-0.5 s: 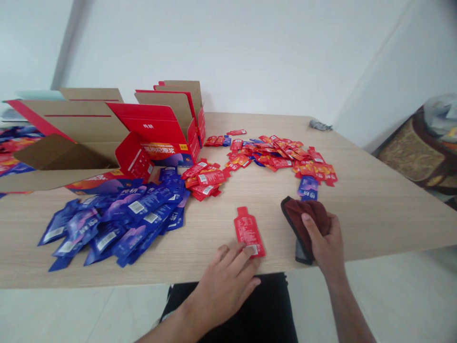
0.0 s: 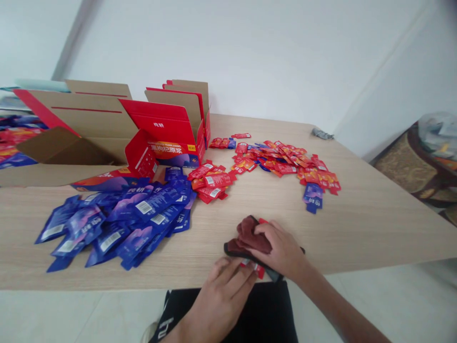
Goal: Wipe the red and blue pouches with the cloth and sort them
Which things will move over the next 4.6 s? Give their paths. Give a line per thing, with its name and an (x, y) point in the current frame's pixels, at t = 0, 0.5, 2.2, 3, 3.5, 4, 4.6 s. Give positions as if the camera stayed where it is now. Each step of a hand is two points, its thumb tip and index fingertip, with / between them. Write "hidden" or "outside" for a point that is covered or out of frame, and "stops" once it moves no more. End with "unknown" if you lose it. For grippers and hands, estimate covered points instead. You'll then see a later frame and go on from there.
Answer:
brown cloth with grey backing: (250, 242) (253, 253) (293, 210) hidden hidden (301, 231) (303, 234)
red pouch: (256, 255) (256, 239) (254, 247) (132, 223) (114, 210) (210, 184) (209, 174)
left hand: (248, 288)/(259, 275) (252, 291)/(257, 279) (257, 289)/(262, 272) (103, 260)/(119, 242) (91, 242)/(111, 224) (202, 194)/(216, 187) (212, 185)/(215, 182)
right hand: (253, 244)/(254, 232) (259, 252)/(262, 242) (288, 208)/(302, 201) unknown

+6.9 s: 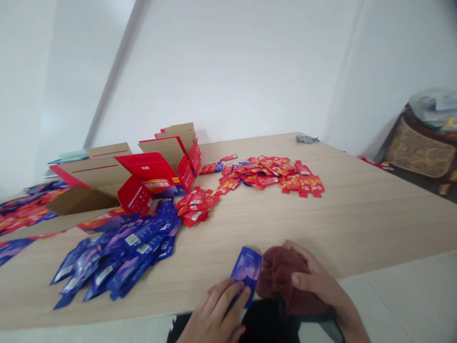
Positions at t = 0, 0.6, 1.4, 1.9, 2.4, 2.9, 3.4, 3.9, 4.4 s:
brown cloth with grey backing: (284, 281) (256, 255) (228, 278) (274, 226) (288, 237) (289, 237) (249, 242) (243, 227) (240, 233)
blue pouch: (246, 272) (236, 278) (238, 256) (236, 268) (224, 251) (225, 254) (223, 256) (220, 257) (217, 259)
left hand: (243, 326)/(249, 294) (227, 331)/(238, 317) (228, 320)/(236, 316) (230, 314)/(242, 300) (205, 277)/(215, 266) (210, 270)/(214, 260) (211, 307)/(220, 286) (205, 311)/(217, 299) (206, 309)/(217, 298)
right hand: (294, 278)/(283, 265) (251, 257)/(262, 245) (234, 278)/(235, 268) (269, 226)/(287, 216) (282, 231)/(302, 230) (283, 230)/(304, 230) (244, 244)/(258, 235) (239, 230)/(246, 221) (240, 235)/(246, 225)

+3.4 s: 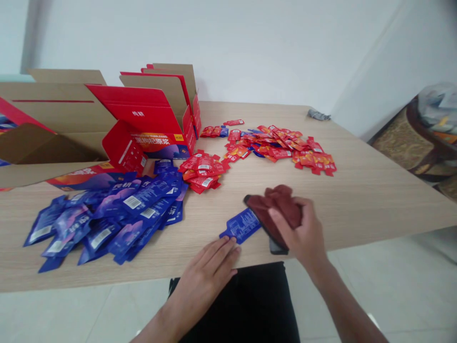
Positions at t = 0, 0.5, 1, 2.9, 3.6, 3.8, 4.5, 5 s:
brown cloth with grey backing: (276, 213) (265, 198) (258, 204) hidden hidden hidden (296, 228) (284, 226)
blue pouch: (243, 225) (242, 227) (240, 228) (71, 191) (112, 204) hidden hidden hidden
left hand: (232, 271)/(241, 252) (231, 275)/(241, 264) (231, 274)/(241, 263) (79, 208)/(100, 194) (136, 217)/(139, 207) (137, 216)/(141, 207) (276, 163)/(269, 162) (282, 158)/(281, 150)
right hand: (272, 215)/(285, 207) (260, 201)/(268, 192) (259, 206)/(264, 196) unknown

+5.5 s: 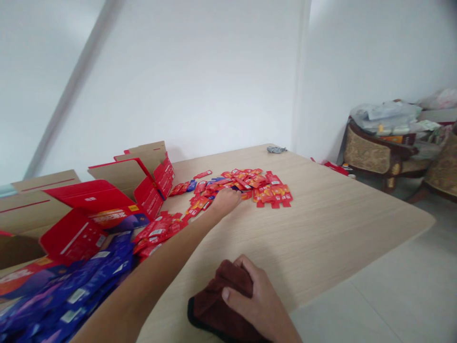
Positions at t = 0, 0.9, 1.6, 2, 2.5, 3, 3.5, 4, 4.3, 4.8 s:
brown cloth with grey backing: (221, 301) (230, 333) (233, 290) (179, 319) (186, 298) (199, 255) (205, 247) (239, 262) (242, 258) (245, 257)
red pouch: (243, 195) (187, 292) (187, 302) (187, 289) (181, 326) (186, 308) (187, 309) (183, 315) outside (178, 312)
left hand: (242, 202)/(240, 196) (180, 289)/(186, 266) outside outside outside outside outside outside outside (178, 280)/(181, 256)
right hand: (225, 293)/(231, 283) (235, 329)/(229, 311) (231, 271)/(238, 256) (179, 330)/(185, 308) (186, 299)/(194, 281) (196, 264)/(204, 250) (204, 249)/(212, 238) (232, 255)/(252, 248) (236, 249)/(256, 246) (240, 249)/(259, 248)

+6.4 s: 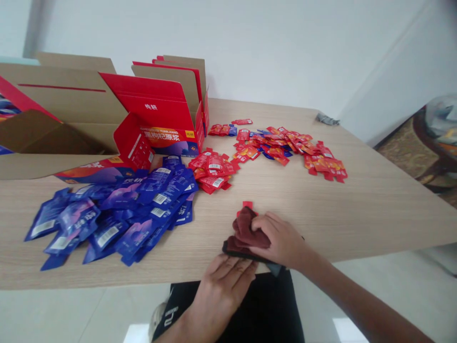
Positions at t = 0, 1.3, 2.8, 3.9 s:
brown cloth with grey backing: (248, 236) (300, 218) (300, 218) (328, 228)
red pouch: (246, 212) (156, 186) (217, 160) hidden
left hand: (249, 279)/(258, 269) (133, 220)/(157, 202) (214, 173)/(223, 166) (296, 178)/(283, 178)
right hand: (249, 244)/(252, 233) (302, 210)/(311, 209) (303, 208)/(310, 209) (343, 220)/(323, 210)

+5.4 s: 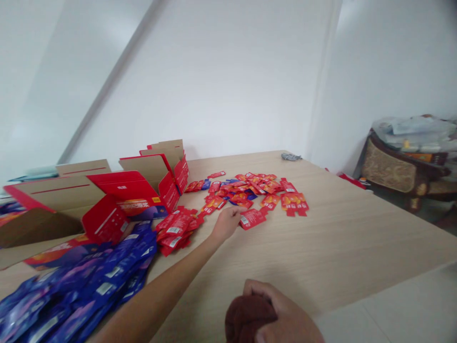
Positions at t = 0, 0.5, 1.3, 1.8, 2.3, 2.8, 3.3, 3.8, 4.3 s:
brown cloth with grey backing: (248, 320) (255, 308) (264, 292) (198, 299) (211, 270) (223, 242) (214, 270) (254, 244) (265, 258)
red pouch: (253, 218) (212, 283) (205, 291) (213, 266) (205, 299) (207, 289) (204, 298) (205, 281) (199, 327)
left hand: (245, 214)/(249, 212) (205, 285)/(215, 269) outside/(210, 342) outside/(211, 342) outside/(209, 341) outside/(209, 339) outside/(209, 338) outside/(209, 307) outside

